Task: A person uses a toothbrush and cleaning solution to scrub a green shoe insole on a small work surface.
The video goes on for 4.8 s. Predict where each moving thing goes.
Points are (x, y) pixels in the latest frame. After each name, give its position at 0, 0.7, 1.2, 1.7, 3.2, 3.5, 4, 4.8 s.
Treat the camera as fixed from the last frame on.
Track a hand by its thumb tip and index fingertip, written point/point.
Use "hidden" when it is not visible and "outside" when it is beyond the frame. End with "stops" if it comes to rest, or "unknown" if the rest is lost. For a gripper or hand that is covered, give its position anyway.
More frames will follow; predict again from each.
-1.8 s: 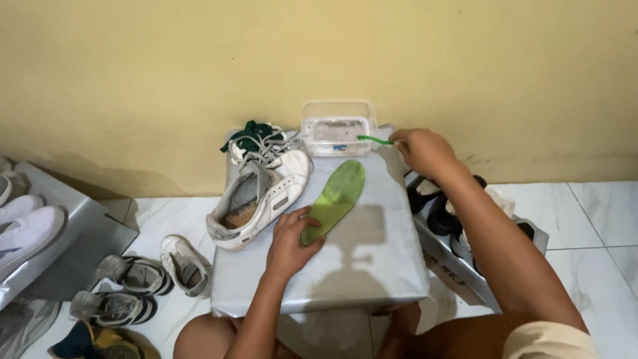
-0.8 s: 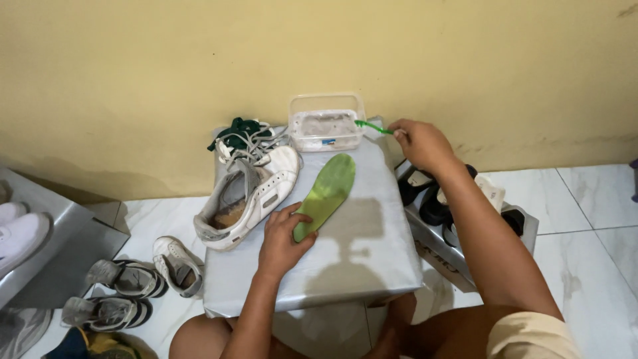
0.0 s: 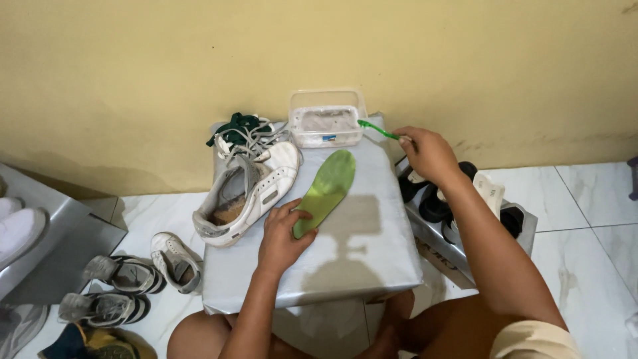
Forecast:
green toothbrush: (384, 132) (388, 133) (360, 169) (358, 169) (361, 166) (364, 166) (354, 176) (356, 177)
right hand: (405, 139)/(397, 131) (412, 143)/(403, 135) (381, 178)/(369, 171) (376, 180)/(365, 174) (380, 180)/(370, 172) (380, 181)/(371, 173) (373, 187)/(365, 179) (374, 185)/(368, 177)

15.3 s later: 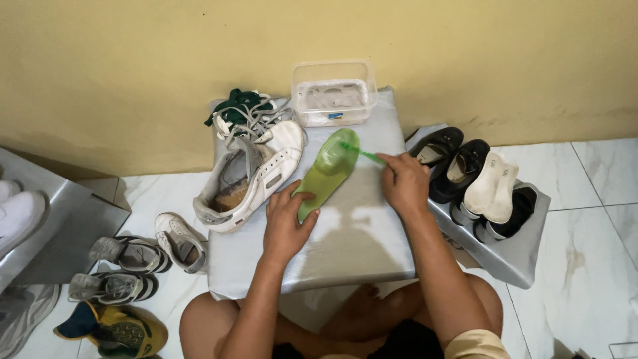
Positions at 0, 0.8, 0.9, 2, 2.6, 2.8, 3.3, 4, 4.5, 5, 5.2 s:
green toothbrush: (367, 155) (362, 161) (360, 165) (346, 160) (336, 174) (345, 166) (343, 165) (339, 167) (345, 96) stops
left hand: (317, 213)/(314, 199) (315, 213)/(312, 198) (315, 213)/(312, 198) (315, 212)/(310, 195) (316, 211)/(309, 190) stops
right hand: (388, 169)/(376, 160) (387, 170)/(376, 164) (386, 170)/(375, 165) (367, 175)/(356, 168) (363, 179)/(352, 172) (363, 178)/(353, 171) (364, 176)/(355, 170) (361, 179)/(352, 170) (364, 113)/(356, 97) (351, 98)/(346, 95) (354, 99)/(349, 93)

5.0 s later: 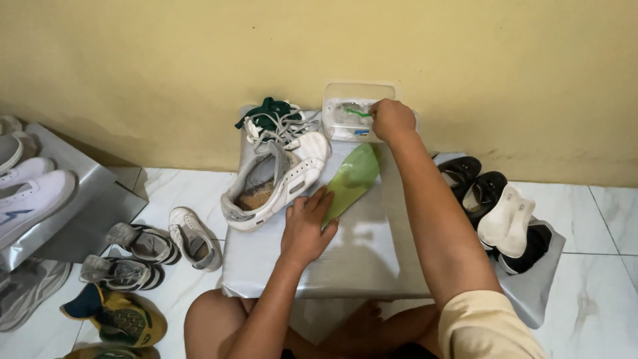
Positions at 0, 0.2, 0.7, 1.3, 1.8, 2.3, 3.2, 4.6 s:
green toothbrush: (364, 114) (366, 114) (369, 112) (368, 116) (369, 116) (369, 116) (399, 126) (376, 191)
right hand: (378, 117)/(373, 114) (380, 118)/(376, 112) (383, 118)/(378, 113) (381, 120)/(377, 117) (381, 120)/(377, 117) (381, 120)/(377, 117) (417, 140)/(412, 129) (390, 204)/(387, 194)

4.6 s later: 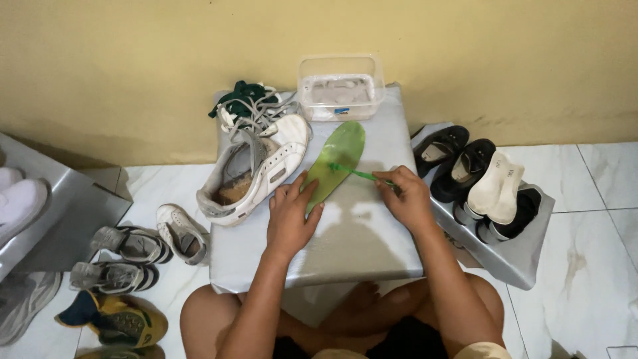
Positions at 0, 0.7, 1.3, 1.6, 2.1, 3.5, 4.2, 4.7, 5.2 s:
green toothbrush: (361, 174) (348, 166) (352, 158) (353, 162) (360, 170) (375, 173) (371, 181) (376, 176) (362, 188)
right hand: (377, 185)/(373, 176) (371, 187)/(360, 177) (373, 187)/(363, 170) (376, 187)/(365, 170) (376, 188)/(372, 179) (393, 186)/(387, 180) (385, 188)/(387, 185) (386, 185)/(387, 181) (373, 194)/(375, 189)

